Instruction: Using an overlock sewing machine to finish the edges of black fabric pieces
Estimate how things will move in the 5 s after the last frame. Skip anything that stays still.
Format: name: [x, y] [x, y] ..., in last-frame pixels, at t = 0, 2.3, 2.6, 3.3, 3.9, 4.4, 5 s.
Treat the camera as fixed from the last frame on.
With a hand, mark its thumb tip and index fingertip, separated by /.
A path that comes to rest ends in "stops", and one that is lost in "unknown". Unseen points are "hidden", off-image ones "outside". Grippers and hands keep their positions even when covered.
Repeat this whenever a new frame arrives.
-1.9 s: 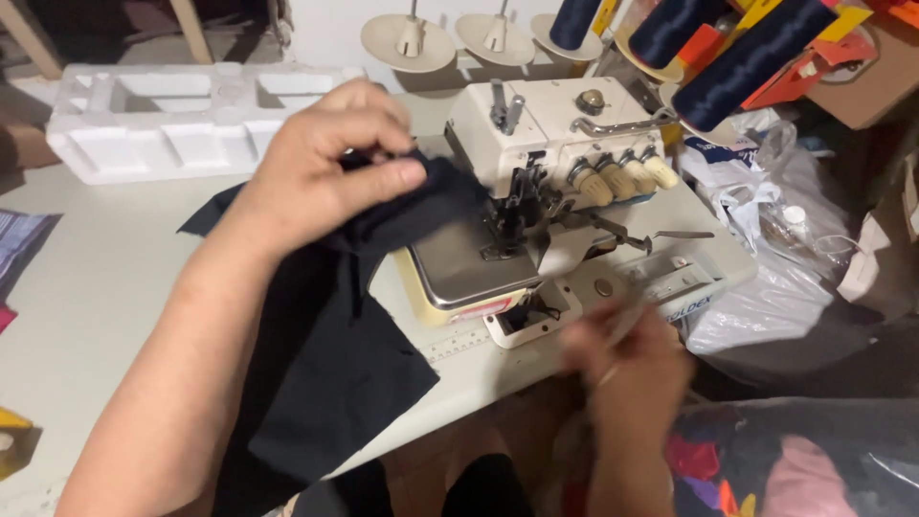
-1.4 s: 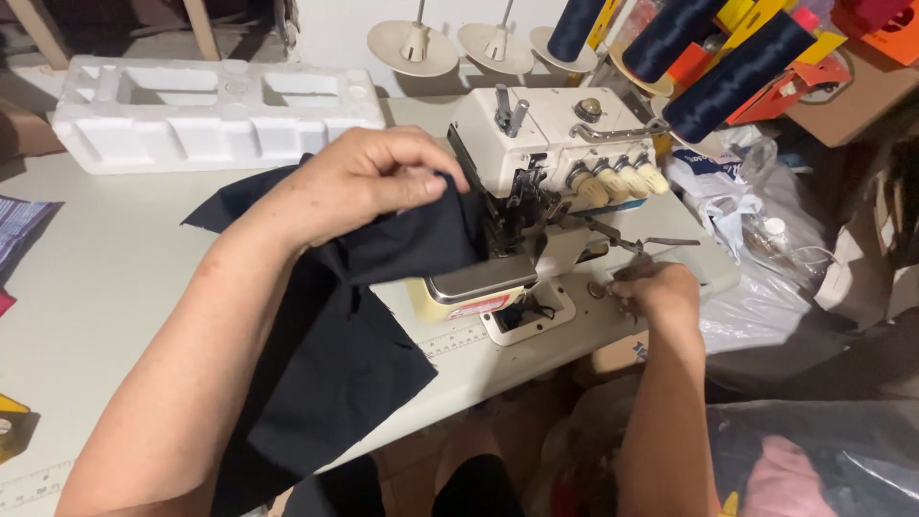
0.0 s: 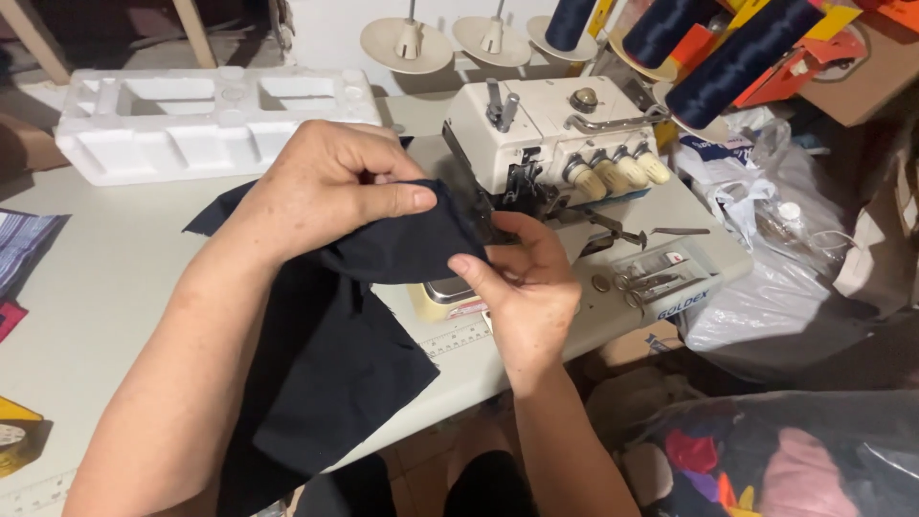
black fabric piece: [333, 323] [208, 295] [417, 290] [432, 364] [402, 263] [331, 339] [349, 384]
right hand: [457, 256]/[499, 223] [431, 345]/[443, 332] [608, 257]/[600, 241] [498, 272]/[520, 207] [503, 383]/[487, 311] [459, 317]/[458, 313] [481, 366]/[470, 362]

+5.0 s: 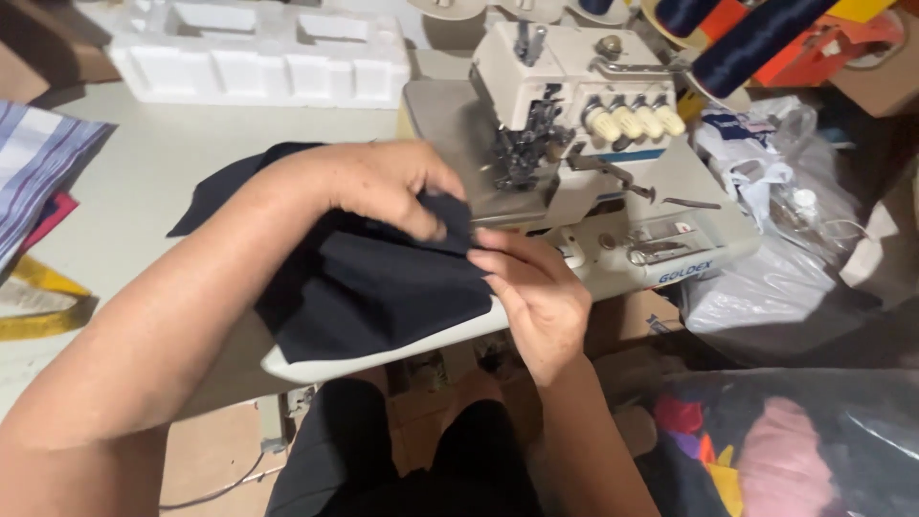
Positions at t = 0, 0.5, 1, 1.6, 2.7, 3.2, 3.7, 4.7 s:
black fabric piece: [366, 273] [407, 254] [392, 250] [398, 236] [399, 218] [394, 213] [392, 201] [383, 239]
metal scissors: [658, 246] [658, 246] [658, 246] [658, 246] [658, 246] [658, 246] [658, 246] [663, 224]
left hand: [447, 232]/[465, 214] [513, 199]/[514, 187] [536, 210]/[518, 194] [534, 257]/[538, 186] [548, 267]/[548, 190] [549, 282]/[547, 198] [538, 286]/[541, 200] [512, 228]/[498, 152]
right hand: [486, 265]/[476, 259] [507, 290]/[537, 262] [518, 298]/[515, 305] [544, 295]/[541, 298] [548, 271]/[542, 281] [547, 236]/[538, 246] [584, 223]/[575, 221] [632, 231]/[671, 237]

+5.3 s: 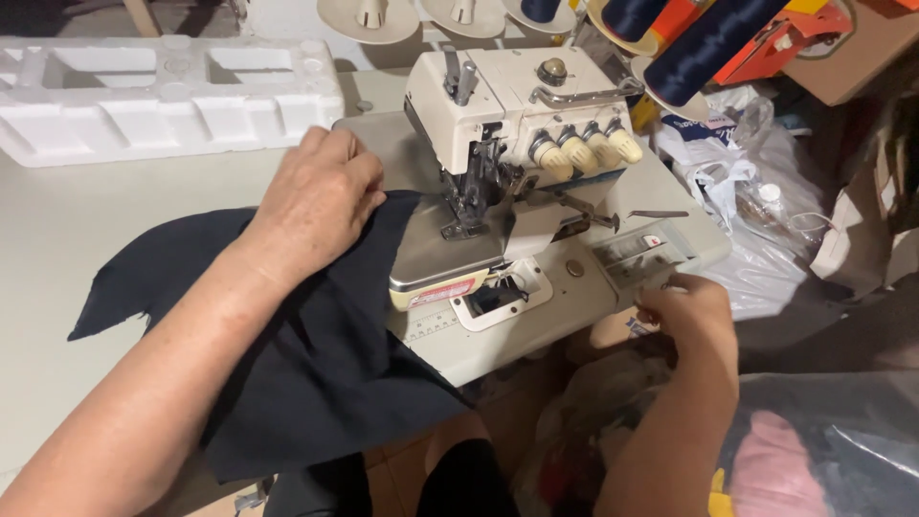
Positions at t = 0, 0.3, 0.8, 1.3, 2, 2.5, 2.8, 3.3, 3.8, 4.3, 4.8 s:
black fabric piece: [302, 330] [303, 331] [293, 344] [308, 369] [315, 354] [307, 364] [309, 363] [308, 372] [304, 370] [163, 279] [177, 264]
metal scissors: [663, 281] [493, 310] [453, 247] [566, 314] [586, 351] [456, 337] [475, 317] [556, 302] [581, 257] [609, 244] [584, 256]
left hand: [379, 197]/[372, 189] [392, 204]/[381, 208] [398, 212]/[383, 223] [433, 337]/[405, 310] [420, 212]/[417, 250] [448, 240]/[442, 264] [450, 246]/[440, 267] [462, 277]/[449, 292] [384, 290]/[413, 282] [132, 111]/[167, 107] [153, 30]/[177, 19]
right hand: [637, 307]/[659, 282] [514, 317]/[493, 334] [443, 254]/[443, 283] [489, 347]/[520, 330] [506, 370]/[540, 355] [428, 406]/[432, 392] [434, 381]/[446, 388] [483, 289]/[499, 282] [538, 270]/[564, 262] [574, 258]/[624, 255] [566, 259]/[571, 258]

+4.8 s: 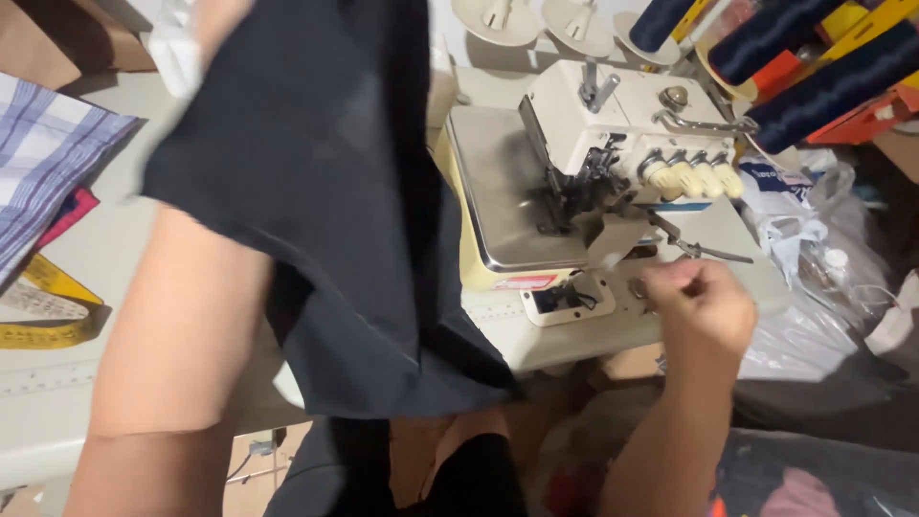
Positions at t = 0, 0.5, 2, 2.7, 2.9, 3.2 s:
black fabric piece: [345, 208] [399, 309] [428, 311] [438, 311] [447, 321] [323, 228]
left hand: [394, 5]/outside [535, 110]/[525, 101] [515, 250]/[535, 209] [534, 218]/[537, 215] [561, 156]/[555, 166] [139, 93]/outside
right hand: [651, 279]/[657, 280] [487, 244]/[552, 203] [505, 218]/[529, 203] [520, 222]/[528, 220] [479, 251]/[493, 189] [368, 341]/[407, 311]

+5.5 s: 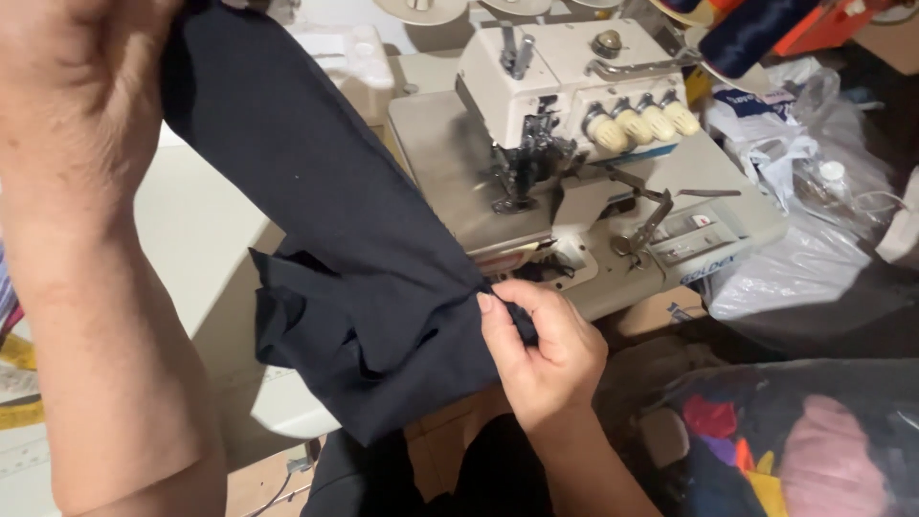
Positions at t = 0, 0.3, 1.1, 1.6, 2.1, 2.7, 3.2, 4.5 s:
black fabric piece: [366, 266] [421, 300] [456, 343] [454, 348] [460, 350] [472, 349] stops
left hand: outside/[170, 6] [409, 112]/[407, 96] [520, 206]/[513, 197] [517, 210]/[506, 209] [495, 200]/[484, 212] [528, 203]/[508, 201] [558, 281]/[532, 207] [555, 312]/[527, 211]
right hand: [489, 302]/[498, 289] [531, 385]/[540, 386] [561, 422]/[566, 423] [562, 428]/[562, 419] [566, 407]/[561, 400] [571, 408]/[567, 409] [579, 429]/[579, 420] [584, 419]/[579, 412]

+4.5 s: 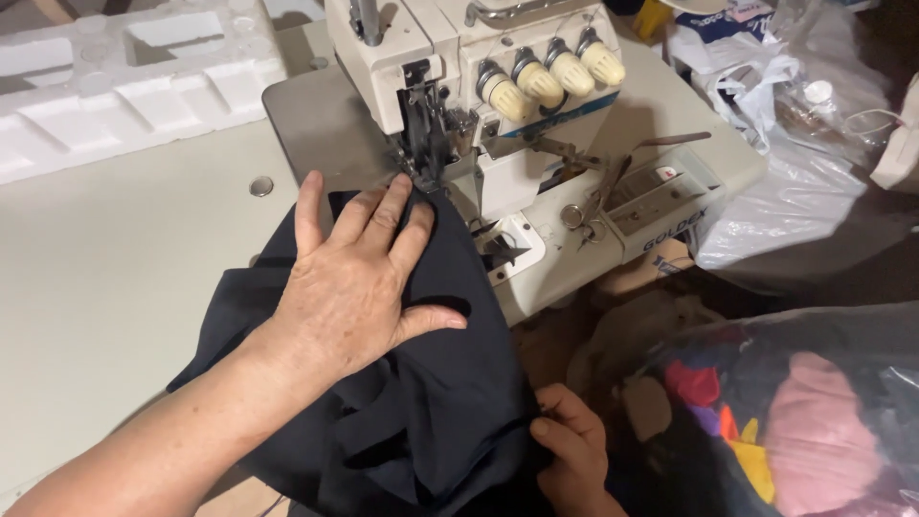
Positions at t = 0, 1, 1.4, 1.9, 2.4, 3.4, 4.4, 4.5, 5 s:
black fabric piece: [388, 373] [362, 335] [340, 287] [342, 274] [348, 282] [325, 272] [298, 269] [274, 252] [279, 270]
left hand: [469, 323]/[421, 206] [456, 301]/[414, 195] [463, 353]/[426, 237] [386, 266]/[418, 219] [342, 243]/[408, 212] [297, 199]/[314, 212] [200, 205]/[144, 139] [381, 368]/[331, 320] [372, 349]/[380, 321]
right hand: [534, 424]/[529, 415] [498, 332]/[501, 331] [472, 271]/[467, 275] [451, 232]/[459, 247] [454, 311]/[474, 296] [406, 305]/[416, 308] [442, 321]/[441, 286] [460, 319]/[450, 283] [429, 376]/[460, 300]

